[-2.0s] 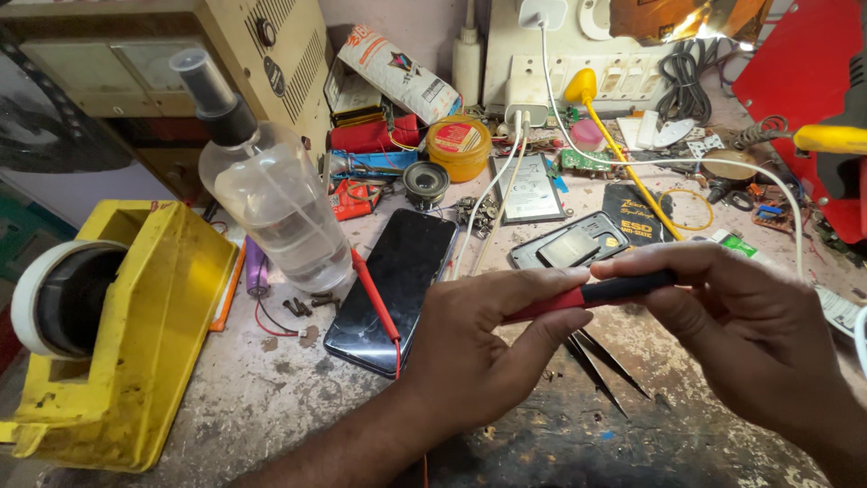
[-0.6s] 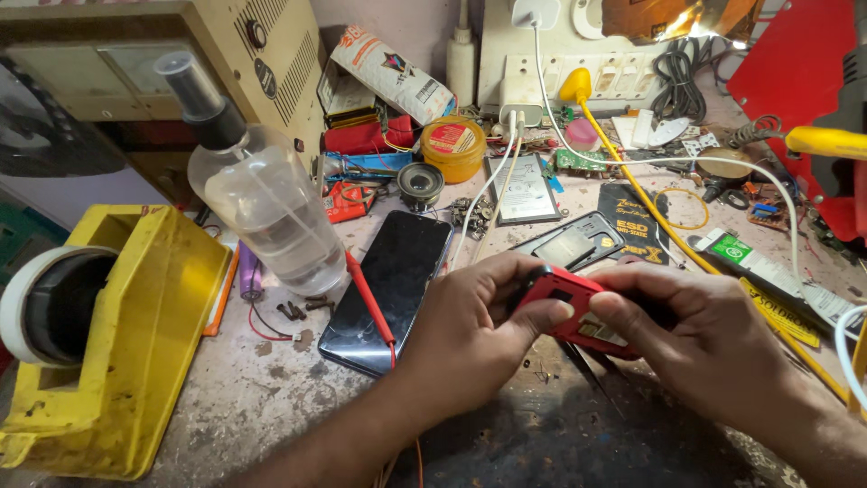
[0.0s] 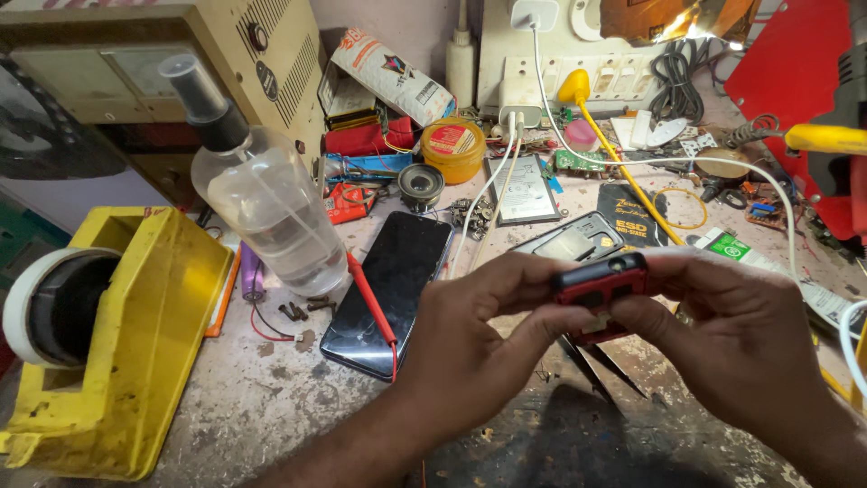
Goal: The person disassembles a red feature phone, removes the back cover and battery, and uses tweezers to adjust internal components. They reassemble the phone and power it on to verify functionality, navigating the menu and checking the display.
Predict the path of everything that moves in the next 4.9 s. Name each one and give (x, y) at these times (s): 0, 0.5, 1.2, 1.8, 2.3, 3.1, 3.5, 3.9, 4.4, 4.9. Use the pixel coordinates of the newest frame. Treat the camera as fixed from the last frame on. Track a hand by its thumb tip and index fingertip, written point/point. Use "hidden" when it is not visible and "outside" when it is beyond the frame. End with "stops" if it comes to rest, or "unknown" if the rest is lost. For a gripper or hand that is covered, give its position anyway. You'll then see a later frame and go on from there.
red and black feature phone: (599, 293) (460, 231) (507, 225) (520, 250) (499, 234) (535, 229) (538, 221) (549, 203) (549, 248) (549, 236)
black phone battery: (566, 247) (566, 247) (569, 245) (523, 274) (504, 260) hidden hidden hidden hidden hidden
left hand: (571, 316)/(570, 278) (443, 216)/(465, 215) (470, 215)/(504, 181) (491, 237)/(530, 221) (466, 222)/(504, 205) (528, 258)/(487, 160) (572, 321)/(487, 161) (586, 306)/(500, 143) (577, 346)/(486, 171) (569, 334)/(493, 165)
right hand: (620, 310)/(614, 268) (686, 215)/(682, 199) (542, 258)/(572, 224) (530, 285)/(525, 236) (534, 287)/(509, 235) (573, 252)/(534, 213) (573, 247)/(541, 211) (587, 232)/(555, 196) (579, 274)/(547, 239) (578, 267)/(549, 226)

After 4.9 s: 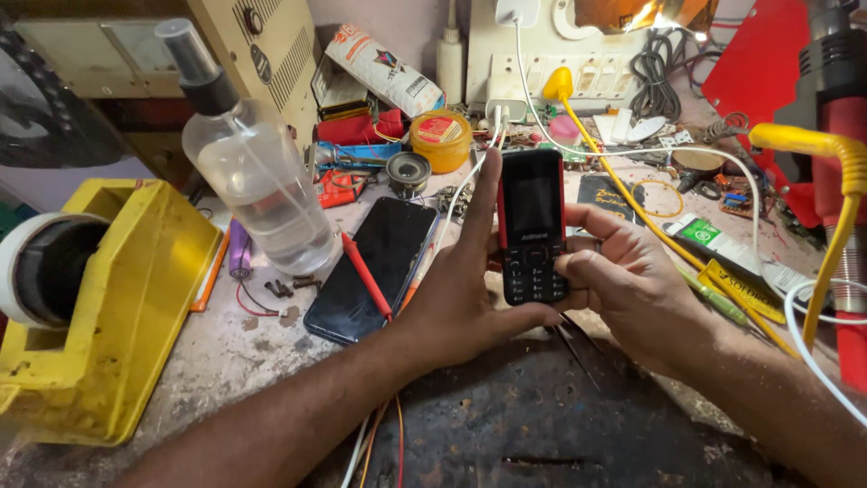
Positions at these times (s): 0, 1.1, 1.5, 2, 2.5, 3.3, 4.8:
left hand: (552, 322)/(478, 155) (554, 326)/(484, 160) (550, 327)/(481, 160) (540, 328)/(470, 163) stops

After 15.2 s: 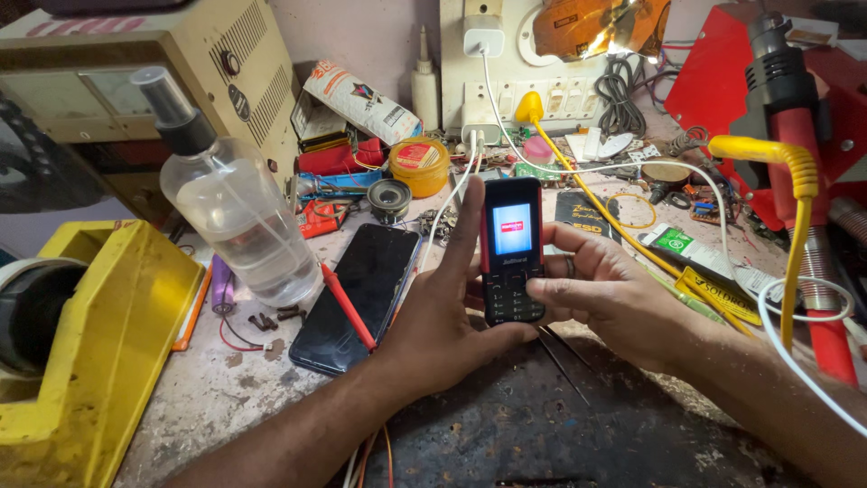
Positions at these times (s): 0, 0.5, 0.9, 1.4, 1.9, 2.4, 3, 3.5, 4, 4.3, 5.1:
red and black feature phone: (513, 251) (521, 245) (526, 237) (602, 199) (557, 253) (554, 255) (545, 263) (537, 274) (525, 247) stops
left hand: (530, 336)/(460, 180) (543, 318)/(453, 173) (501, 274)/(504, 214) (412, 216)/(466, 218) (427, 219)/(468, 215) (510, 259)/(528, 240) (523, 291)/(537, 254) (518, 289)/(533, 254) (508, 271)/(521, 231) (507, 271)/(515, 227) (505, 267)/(522, 245)
right hand: (530, 284)/(504, 246) (533, 273)/(522, 247) (538, 267)/(526, 234) (579, 230)/(639, 149) (557, 282)/(547, 187) (559, 283)/(567, 179) (555, 291)/(557, 161) (539, 302)/(547, 170) (548, 273)/(523, 229) (550, 274)/(527, 223) (546, 273)/(520, 244)

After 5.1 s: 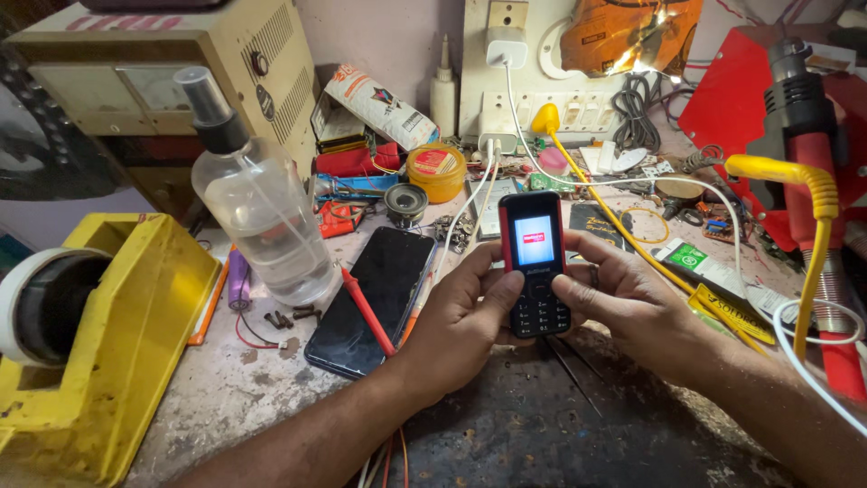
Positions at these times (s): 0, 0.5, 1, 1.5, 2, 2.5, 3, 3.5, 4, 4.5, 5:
right hand: (557, 283)/(531, 253) (557, 282)/(531, 250) (558, 280)/(535, 247) (564, 272)/(535, 256) (562, 273)/(533, 255) (562, 275)/(530, 255) (562, 275)/(533, 255) (557, 274)/(533, 251) (562, 270)/(537, 244) (556, 290)/(530, 239) (556, 281)/(530, 231)

